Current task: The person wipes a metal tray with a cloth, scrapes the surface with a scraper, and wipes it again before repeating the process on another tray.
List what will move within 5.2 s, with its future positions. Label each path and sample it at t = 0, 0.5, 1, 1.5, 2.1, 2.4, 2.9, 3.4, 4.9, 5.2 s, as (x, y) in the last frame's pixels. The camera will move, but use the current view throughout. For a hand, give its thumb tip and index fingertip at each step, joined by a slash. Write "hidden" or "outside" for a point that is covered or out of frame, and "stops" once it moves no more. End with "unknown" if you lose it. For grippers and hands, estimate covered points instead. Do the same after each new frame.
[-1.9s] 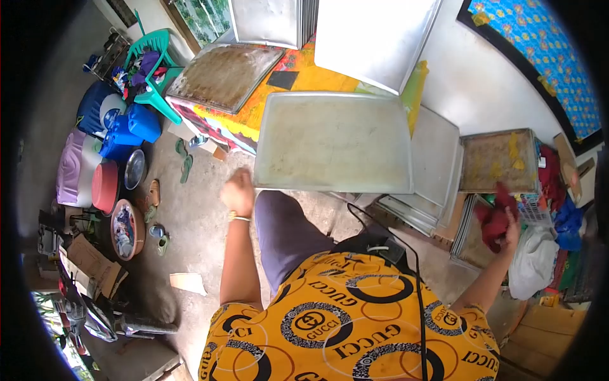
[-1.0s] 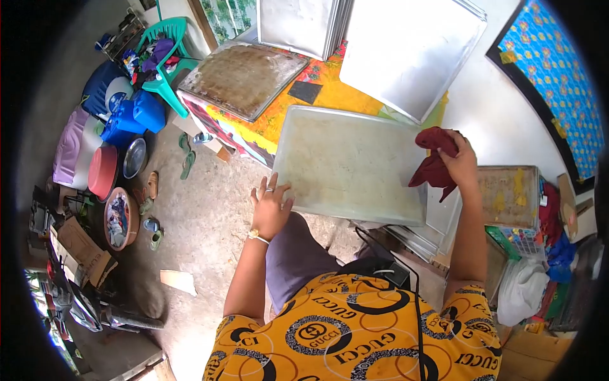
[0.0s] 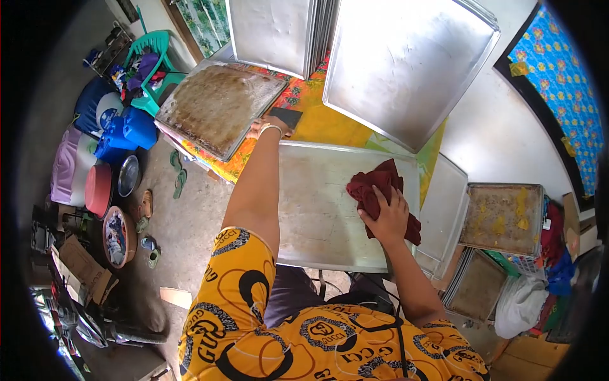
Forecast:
dark red cloth: (381, 195) (383, 197) (384, 196) (384, 198) (171, 298) (167, 304) (205, 273) (196, 281) (433, 275) (463, 293)
black square scraper: (286, 118) (295, 123) (295, 122) (285, 117) (218, 206) (192, 250) (166, 307) (173, 297) (239, 146) (258, 132)
left hand: (290, 135)/(260, 119) (292, 125)/(262, 117) (291, 127)/(261, 117) (279, 109)/(277, 110) (167, 289)/(164, 273) (167, 309)/(164, 301) (168, 305)/(168, 299) (180, 300)/(163, 296) (230, 166)/(238, 145) (252, 151)/(254, 118)
right hand: (363, 212)/(376, 188) (363, 213)/(377, 189) (363, 213)/(377, 189) (365, 214)/(377, 192) (167, 308)/(157, 285) (166, 309)/(160, 295) (193, 269)/(200, 261) (179, 281)/(182, 272) (451, 264)/(443, 250) (472, 285)/(467, 277)

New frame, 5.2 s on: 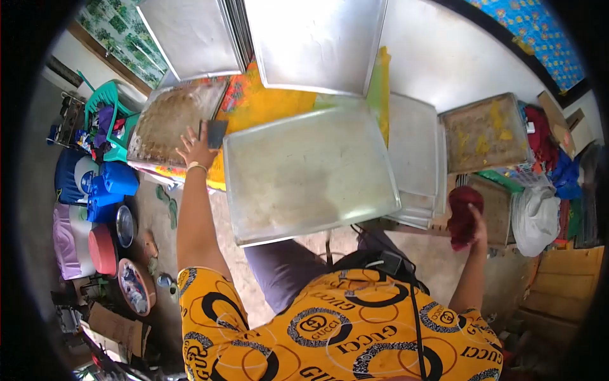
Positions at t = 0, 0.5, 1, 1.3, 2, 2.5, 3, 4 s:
dark red cloth: (463, 216) (454, 197) (410, 200) (407, 205) (482, 166) (271, 218) (226, 333) (145, 315)
scratched metal baking tray: (309, 172) (309, 172) (309, 172) (307, 170) (309, 158) (272, 204) (230, 192) (286, 133)
left hand: (213, 151)/(205, 122) (255, 276)/(264, 274) (224, 277)/(199, 271) (234, 230)/(241, 212) (236, 260)/(230, 251) (181, 372)/(176, 354) (147, 373)/(144, 353) (207, 257)/(166, 231)
right hand: (469, 205)/(463, 199) (463, 195)/(458, 190) (409, 193)/(406, 187) (406, 195)/(400, 188) (501, 161)/(487, 142) (255, 213)/(260, 138) (241, 346)/(202, 344) (171, 297)/(55, 288)

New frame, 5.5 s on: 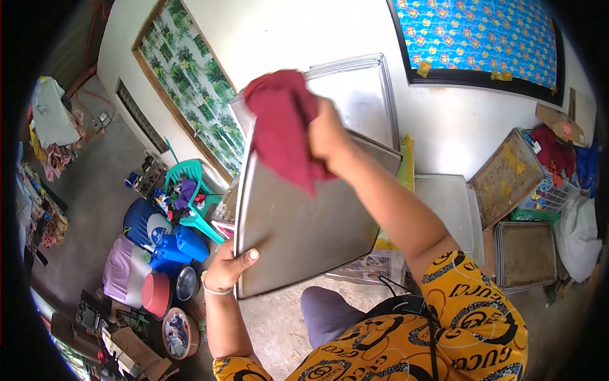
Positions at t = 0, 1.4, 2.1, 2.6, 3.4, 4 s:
dark red cloth: (285, 126) (356, 204) (347, 218) (295, 206) (395, 196) (412, 153)
scratched metal baking tray: (306, 205) (276, 244) (273, 236) (258, 251) (281, 212) (327, 242)
left hand: (254, 253)/(261, 237) (242, 281)/(243, 281) (228, 272)/(239, 284) (213, 304)/(221, 286) (210, 263)/(226, 256) (247, 251)/(252, 240)
right hand: (276, 118)/(282, 104) (348, 196)/(354, 190) (345, 208)/(348, 200) (308, 198)/(315, 188) (391, 177)/(394, 171) (406, 158)/(402, 151)

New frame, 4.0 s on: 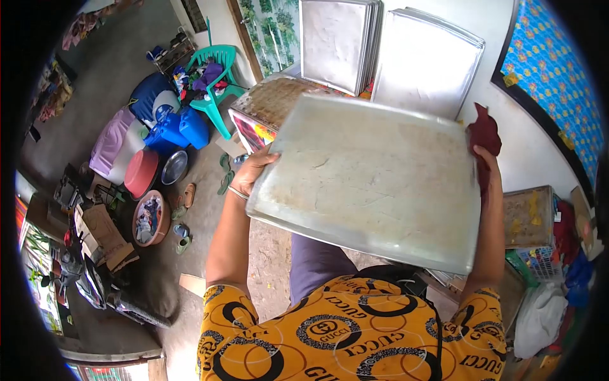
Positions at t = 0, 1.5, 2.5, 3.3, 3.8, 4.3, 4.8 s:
dark red cloth: (483, 143) (302, 225) (513, 83) (467, 144) (443, 176) (461, 101) (371, 177)
scratched metal baking tray: (371, 179) (307, 99) (378, 86) (403, 103) (396, 109) (395, 109) (401, 110)
left hand: (278, 152)/(285, 142) (232, 174)/(243, 150) (266, 139)/(272, 133) (342, 86)/(342, 93) (342, 83)/(344, 91) (333, 83)/(342, 99) (343, 83)/(347, 100)
right hand: (478, 144)/(473, 135) (323, 229)/(317, 214) (501, 73)/(498, 60) (459, 132)/(465, 132) (436, 172)/(443, 170) (438, 98)/(464, 96) (355, 184)/(355, 181)

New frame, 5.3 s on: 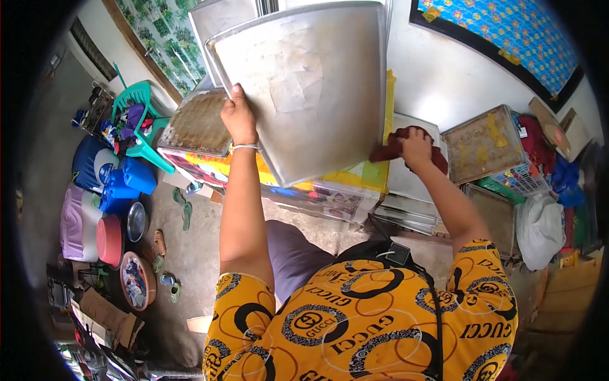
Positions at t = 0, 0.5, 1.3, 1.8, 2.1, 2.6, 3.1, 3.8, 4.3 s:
dark red cloth: (409, 149) (411, 160) (368, 159) (341, 160) stops
scratched metal baking tray: (306, 93) (259, 116) (293, 85) outside (346, 25) (336, 39) (335, 41) stops
left hand: (236, 85)/(246, 105) (168, 136)/(185, 138) (165, 117)/(180, 109) (281, 224)/(271, 221) (291, 236)/(280, 225) (286, 232)/(278, 224) (283, 231)/(277, 224) (285, 230)/(278, 222) (268, 232)/(265, 227)
right hand: (402, 150)/(401, 142) (408, 141)/(407, 140) (390, 107)/(387, 101) (459, 53)/(461, 51) (400, 54)/(405, 55) (373, 52)/(378, 60) (364, 63)/(386, 58) (347, 86)/(340, 62) (411, 140)/(415, 148)

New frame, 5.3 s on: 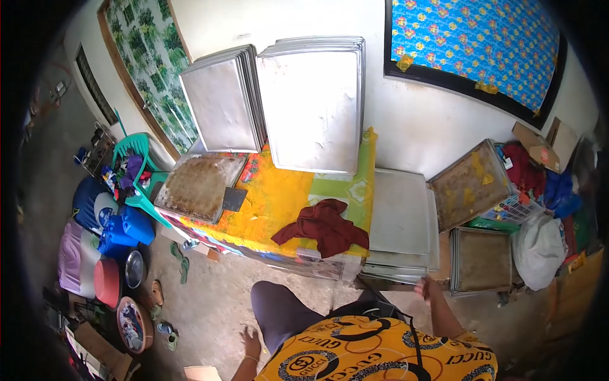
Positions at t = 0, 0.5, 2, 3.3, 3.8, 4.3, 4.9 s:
dull grey metal baking tray: (399, 212) (399, 212) (397, 210) (434, 206) (423, 215) (453, 195) (245, 232)
left hand: (257, 329)/(246, 326) (286, 319)/(276, 317) (281, 318)/(275, 319) (276, 339)/(290, 341) (276, 342)/(290, 343) (220, 302)/(228, 290) (227, 288)/(235, 269)
right hand: (425, 276)/(417, 280) (408, 254)/(403, 259) (408, 242)/(400, 247) (455, 201)/(460, 210) (445, 204)/(451, 212) (517, 216)/(517, 213) (359, 187)/(341, 189)

